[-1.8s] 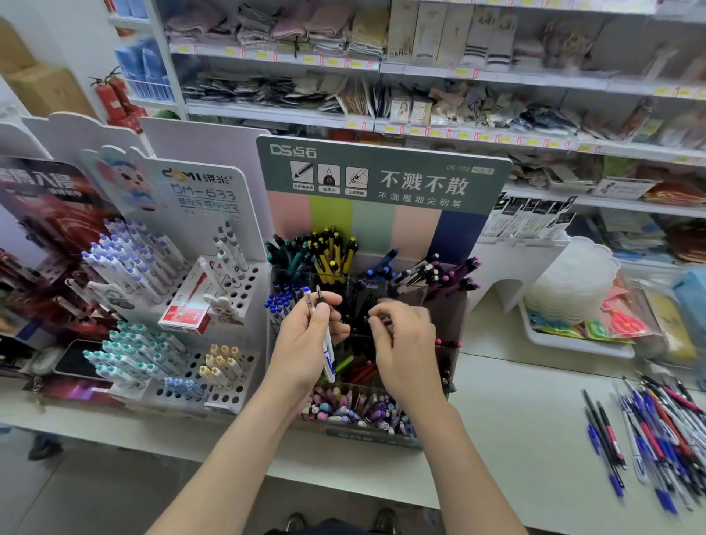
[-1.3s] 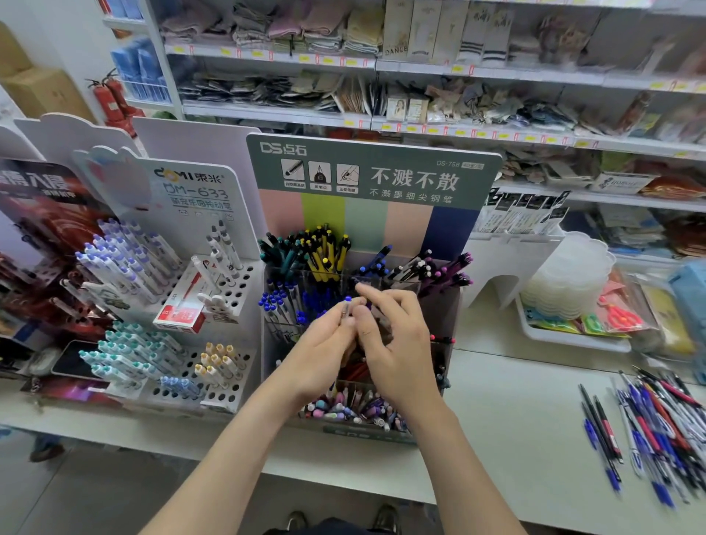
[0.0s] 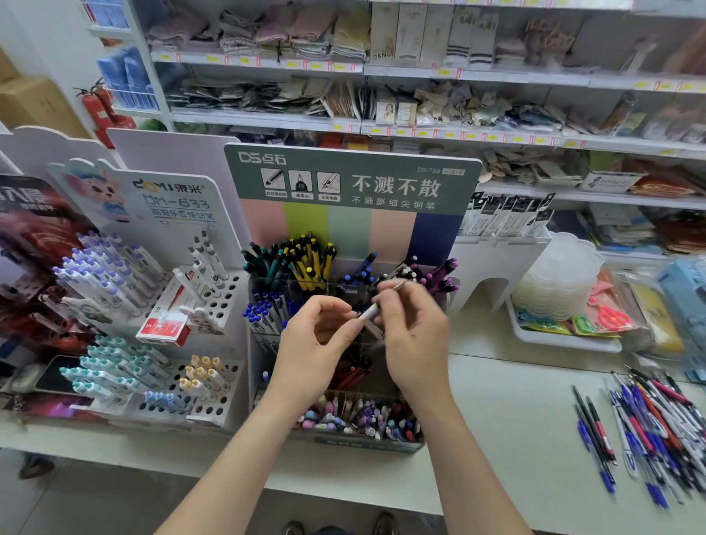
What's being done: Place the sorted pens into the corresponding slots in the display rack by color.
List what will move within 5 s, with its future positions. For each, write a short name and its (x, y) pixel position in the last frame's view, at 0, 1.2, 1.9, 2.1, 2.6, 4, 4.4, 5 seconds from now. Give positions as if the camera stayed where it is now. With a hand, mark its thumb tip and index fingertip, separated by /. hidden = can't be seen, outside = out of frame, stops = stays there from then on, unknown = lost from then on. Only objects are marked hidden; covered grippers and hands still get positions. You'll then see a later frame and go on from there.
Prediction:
pile of assorted pens: (649, 432) (649, 432) (649, 432) (649, 432) (649, 432) (668, 430) (686, 427) (686, 436)
white pen with blue tip: (377, 306) (381, 283) (367, 324) (367, 324) (367, 324) hidden hidden hidden
left hand: (357, 322)/(349, 310) (357, 313)/(370, 268) (360, 360)/(365, 339) (419, 411)/(427, 408) (560, 464)/(556, 458) (633, 452)/(603, 430) (641, 446)/(602, 422) (670, 417)/(673, 387)
right hand: (390, 291)/(381, 287) (393, 261)/(391, 249) (415, 332)/(396, 313) (455, 373)/(429, 363) (590, 442)/(585, 446) outside outside outside

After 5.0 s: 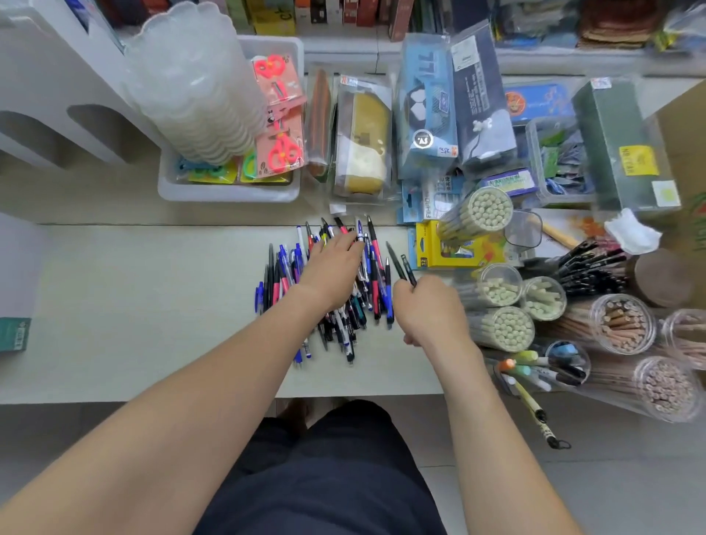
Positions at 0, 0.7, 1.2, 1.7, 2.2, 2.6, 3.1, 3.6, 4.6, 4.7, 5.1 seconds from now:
pile of assorted pens: (336, 292) (327, 285) (325, 285) (330, 295) (321, 301) stops
bunch of mixed pens: hidden hidden hidden (367, 270) (339, 303) (361, 249) (345, 232) (303, 250) outside outside outside
slim dark green pen: (397, 263) hidden hidden hidden (404, 277) stops
left hand: (336, 273)/(359, 237) (309, 297)/(283, 263) (312, 289)/(308, 271) (326, 264)/(320, 249) (298, 253)/(277, 221) (305, 272)/(313, 250) (305, 278)/(322, 267) (240, 271)/(301, 271) outside outside outside
right hand: (410, 287)/(413, 307) (345, 269)/(383, 257) (361, 284)/(372, 273) (365, 289)/(369, 296) (337, 327)/(342, 322) (344, 268)/(347, 266) (314, 233)/(320, 241) (261, 280)/(274, 280) outside outside outside

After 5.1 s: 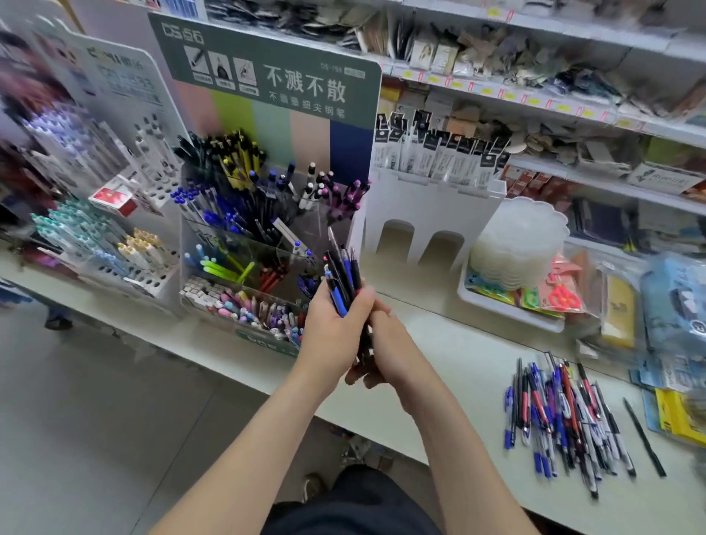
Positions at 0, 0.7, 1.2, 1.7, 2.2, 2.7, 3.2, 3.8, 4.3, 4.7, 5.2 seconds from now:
bunch of mixed pens: (347, 298) (298, 263) (245, 279) (264, 279) (260, 271) (262, 270) (260, 268) (252, 264) (252, 277) (246, 272) (249, 271)
red and black pen: hidden (321, 267) (277, 278) (288, 266) (326, 242) (342, 261) (331, 245) (349, 236) (365, 228) (302, 295) (345, 236)
red and black pen: hidden hidden hidden hidden hidden (272, 249) (277, 254) (316, 224) (378, 210) (304, 247) (384, 238)
left hand: (371, 290)/(366, 286) (313, 262)/(324, 255) (259, 280)/(269, 275) (280, 273)/(298, 275) (267, 275)/(288, 268) (267, 269)/(281, 260) (270, 277)/(287, 247) (266, 269)/(277, 245) (257, 281)/(270, 272) (258, 269)/(273, 263) (258, 269)/(269, 258)
right hand: (368, 315)/(340, 323) (330, 231)/(321, 250) (305, 250)/(299, 240) (318, 236)/(307, 232) (333, 241)/(323, 227) (329, 245)/(317, 226) (299, 231)/(290, 245) (318, 244)/(305, 227) (363, 207)/(347, 217) (281, 266)/(274, 268) (372, 233)/(360, 223)

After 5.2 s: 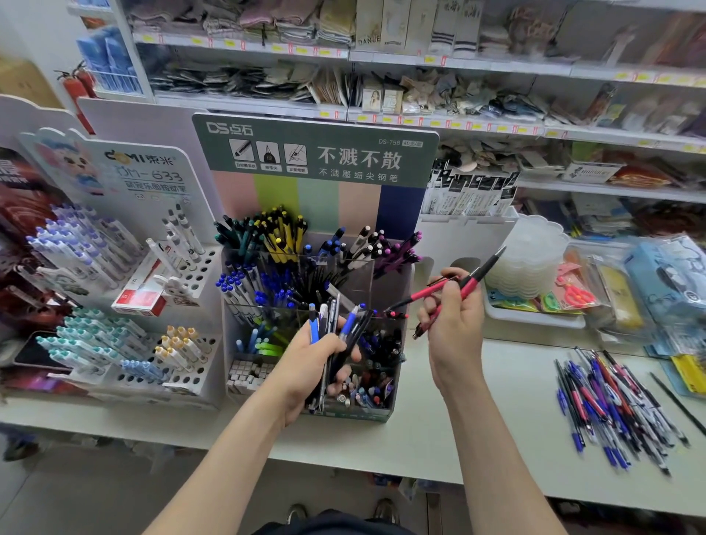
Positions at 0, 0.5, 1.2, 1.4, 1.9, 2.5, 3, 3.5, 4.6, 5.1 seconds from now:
bunch of mixed pens: (331, 347) (334, 335) (330, 329) (326, 328) (326, 329) (313, 341) (296, 354) (262, 327) stops
red and black pen: (425, 292) (405, 297) (381, 302) (374, 303) hidden hidden hidden hidden hidden hidden
red and black pen: (468, 287) (393, 303) hidden hidden hidden hidden hidden hidden hidden hidden
black pen: hidden hidden hidden hidden (348, 308) (356, 319) (332, 320) (346, 275) (317, 274) hidden
left hand: (342, 344)/(347, 329) (344, 332)/(347, 317) (340, 322)/(342, 307) (336, 322)/(338, 307) (336, 322)/(340, 306) (327, 328)/(337, 309) (319, 337)/(327, 333) (273, 309)/(285, 306) (277, 313)/(292, 313) (270, 307)/(289, 310)
right hand: (451, 284)/(440, 277) (401, 315)/(406, 296) (391, 308)/(381, 292) (398, 295)/(387, 286) (407, 305)/(403, 303) (383, 268)/(370, 289) (341, 271)/(331, 283) (330, 269)/(337, 284) (325, 276)/(325, 263) (309, 282)/(305, 260)

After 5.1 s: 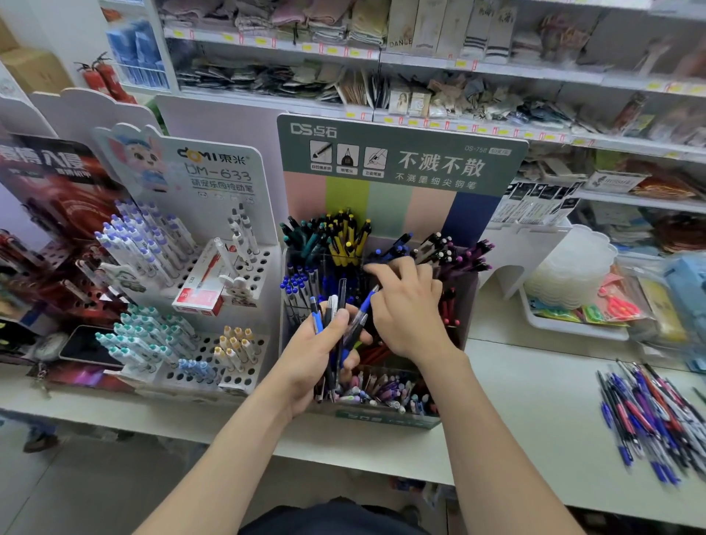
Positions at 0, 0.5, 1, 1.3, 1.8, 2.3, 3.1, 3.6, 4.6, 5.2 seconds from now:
bunch of mixed pens: (335, 336) (334, 343) (329, 340) (326, 336) (327, 340) (320, 343) (305, 307) (293, 331) (318, 316) (341, 312)
black pen: (359, 320) (433, 257) (390, 297) hidden hidden hidden hidden hidden hidden hidden
blue pen: hidden (356, 325) (341, 314) (339, 313) (342, 313) (412, 315) (336, 283) (322, 291) hidden hidden
blue-grip black pen: hidden hidden hidden hidden hidden hidden hidden (304, 358) (435, 249) (393, 255)
white pen with blue clip: hidden (331, 317) (317, 316) (314, 313) (317, 313) (318, 321) (313, 287) (301, 304) (331, 305) (357, 300)
blue-grip black pen: hidden (319, 323) (308, 326) (303, 322) (303, 324) (307, 329) (296, 299) (272, 309) (301, 302) (320, 302)
left hand: (345, 312)/(361, 316) (351, 328)/(359, 325) (336, 326)/(348, 313) (334, 320)/(345, 308) (336, 326)/(350, 314) (332, 324)/(333, 329) (313, 286)/(323, 313) (299, 310)/(319, 300) (326, 302)/(333, 304) (347, 316)/(351, 300)
right hand: (382, 288)/(371, 265) (452, 250)/(432, 244) (401, 307)/(384, 283) (376, 291)/(361, 284) (376, 295)/(374, 279) (428, 280)/(412, 266) (340, 291)/(333, 273) (341, 291)/(332, 283) (425, 247)/(443, 220) (403, 237)/(399, 241)

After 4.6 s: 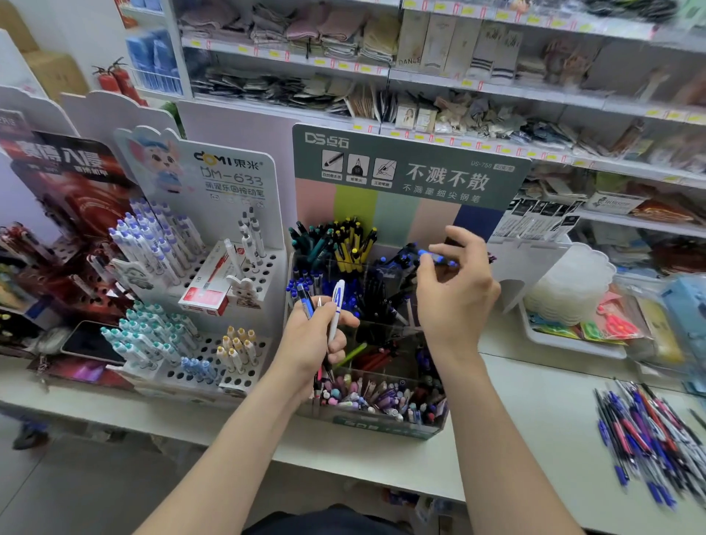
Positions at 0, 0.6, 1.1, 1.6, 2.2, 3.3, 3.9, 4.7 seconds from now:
bunch of mixed pens: (322, 320) (345, 316) (354, 319) (390, 341) hidden hidden hidden hidden
blue-grip black pen: (439, 259) (398, 264) (401, 254) (401, 254) (401, 254) hidden hidden hidden
white pen with blue clip: (335, 309) (361, 306) (444, 280) (420, 329) hidden hidden hidden hidden
blue-grip black pen: (307, 306) (325, 306) (346, 315) (392, 335) (498, 319) (543, 312) (474, 247) (387, 248)
red and black pen: hidden hidden hidden (383, 377) (416, 336) (465, 318) hidden hidden
left hand: (331, 307)/(338, 309) (351, 321)/(355, 305) (374, 317)/(383, 303) (386, 310)/(400, 323) (415, 311)/(425, 300) (461, 313)/(466, 300) (393, 302)/(387, 269) (381, 253)/(383, 241)
right hand: (430, 256)/(449, 231) (409, 246)/(404, 250) (452, 287)/(434, 287) (430, 306)/(427, 304) (533, 297)/(519, 286) (572, 316)/(578, 311) (493, 254)/(503, 241) (399, 263)/(396, 242)

